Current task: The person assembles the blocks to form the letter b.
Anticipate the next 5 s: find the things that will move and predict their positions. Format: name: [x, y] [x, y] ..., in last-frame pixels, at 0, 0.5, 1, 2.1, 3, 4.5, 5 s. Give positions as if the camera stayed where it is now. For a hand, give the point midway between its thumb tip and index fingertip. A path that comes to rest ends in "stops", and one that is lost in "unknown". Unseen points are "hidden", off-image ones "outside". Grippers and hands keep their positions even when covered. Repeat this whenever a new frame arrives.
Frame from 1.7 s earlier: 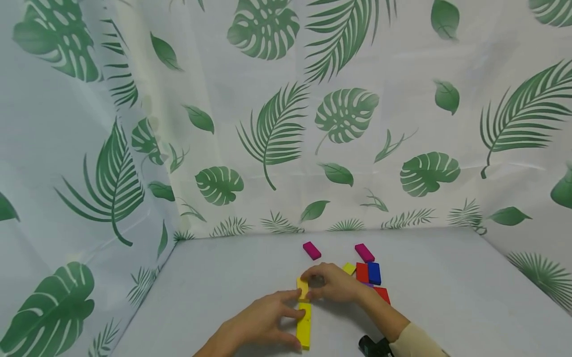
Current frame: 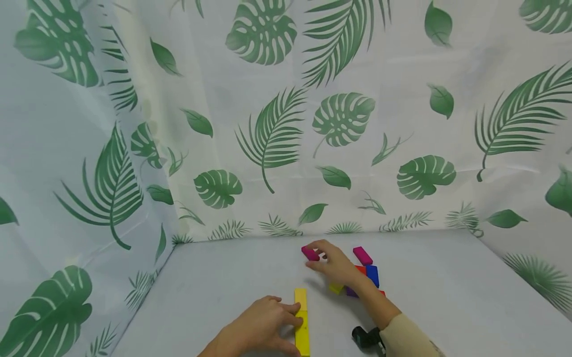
magenta block: [310, 254] [310, 253] [311, 266] [304, 274] [299, 278] stops
right hand: [315, 255] [319, 255] [318, 267] [312, 272] [308, 277] [340, 264] [345, 277]

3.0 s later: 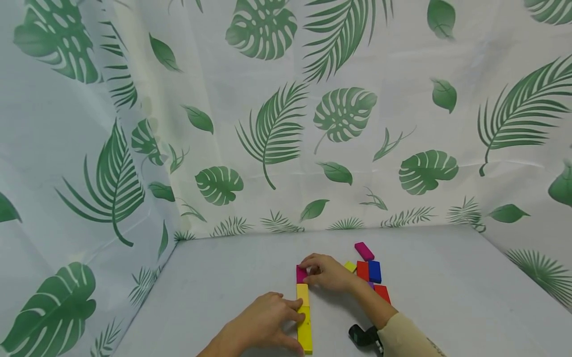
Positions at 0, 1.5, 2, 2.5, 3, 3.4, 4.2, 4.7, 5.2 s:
long yellow block: [350, 267] [350, 267] [341, 277] [335, 271] [327, 264] [318, 258] [310, 251] [309, 254] [303, 252]
right hand: [310, 273] [342, 260] [347, 273] [342, 270] [336, 268] [327, 259] [320, 254] [319, 253] [314, 252]

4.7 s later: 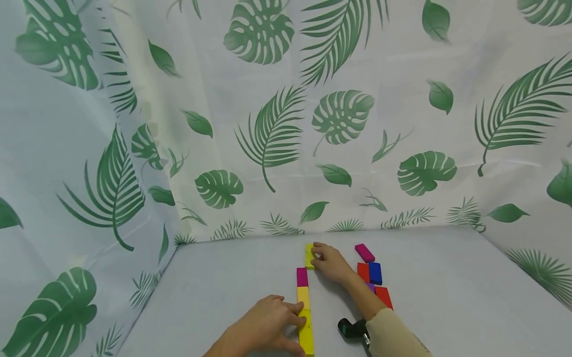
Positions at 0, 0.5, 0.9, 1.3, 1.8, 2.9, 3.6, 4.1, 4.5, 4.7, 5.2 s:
right hand: [319, 255] [314, 254] [312, 255] [311, 256] [310, 257] [313, 250] [330, 243] [346, 255] [352, 269] [352, 274] [357, 285]

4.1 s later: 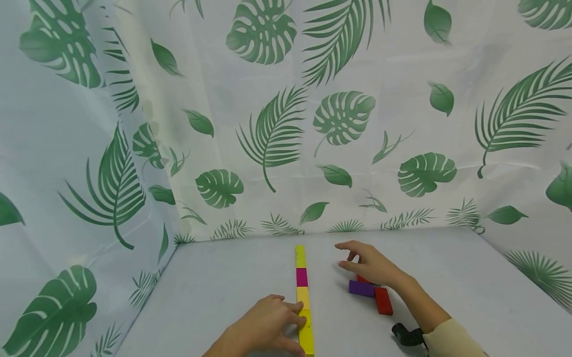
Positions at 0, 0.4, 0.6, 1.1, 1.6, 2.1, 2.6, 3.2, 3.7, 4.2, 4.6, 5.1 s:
purple block: [362, 289] [362, 289] [362, 289] [362, 289] [359, 288] [357, 287] [349, 286] [337, 284] [330, 282] [322, 283] stops
right hand: [346, 255] [352, 269] [352, 274] [357, 285] [358, 288] [356, 286] [350, 285] [342, 284] [339, 282] [331, 283] stops

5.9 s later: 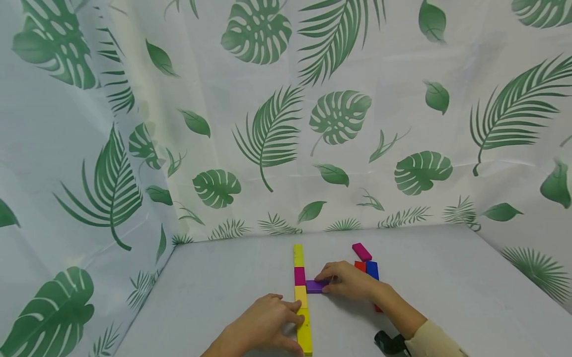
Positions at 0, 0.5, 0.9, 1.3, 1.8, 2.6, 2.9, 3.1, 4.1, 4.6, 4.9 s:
red block: [377, 309] [377, 309] [377, 309] [377, 309] [377, 309] [377, 309] [379, 298] [375, 298] [353, 296] [345, 289] [344, 289]
right hand: [326, 286] [326, 285] [326, 281] [333, 268] [351, 261] [378, 286] [383, 294] [384, 296] [364, 297] [353, 288] [350, 289]

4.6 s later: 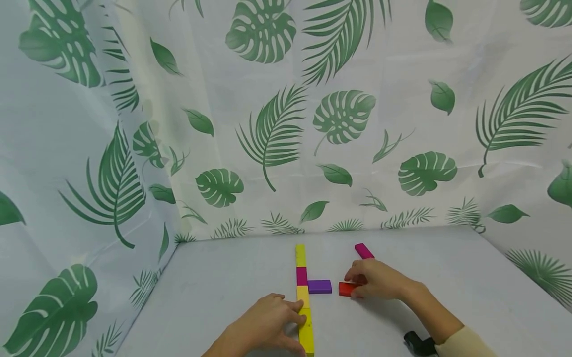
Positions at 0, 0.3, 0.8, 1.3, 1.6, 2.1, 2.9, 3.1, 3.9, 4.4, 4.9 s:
right hand: [355, 289] [353, 289] [350, 289] [349, 289] [348, 290] [348, 290] [347, 290] [348, 291] [347, 290] [347, 291] [355, 272]

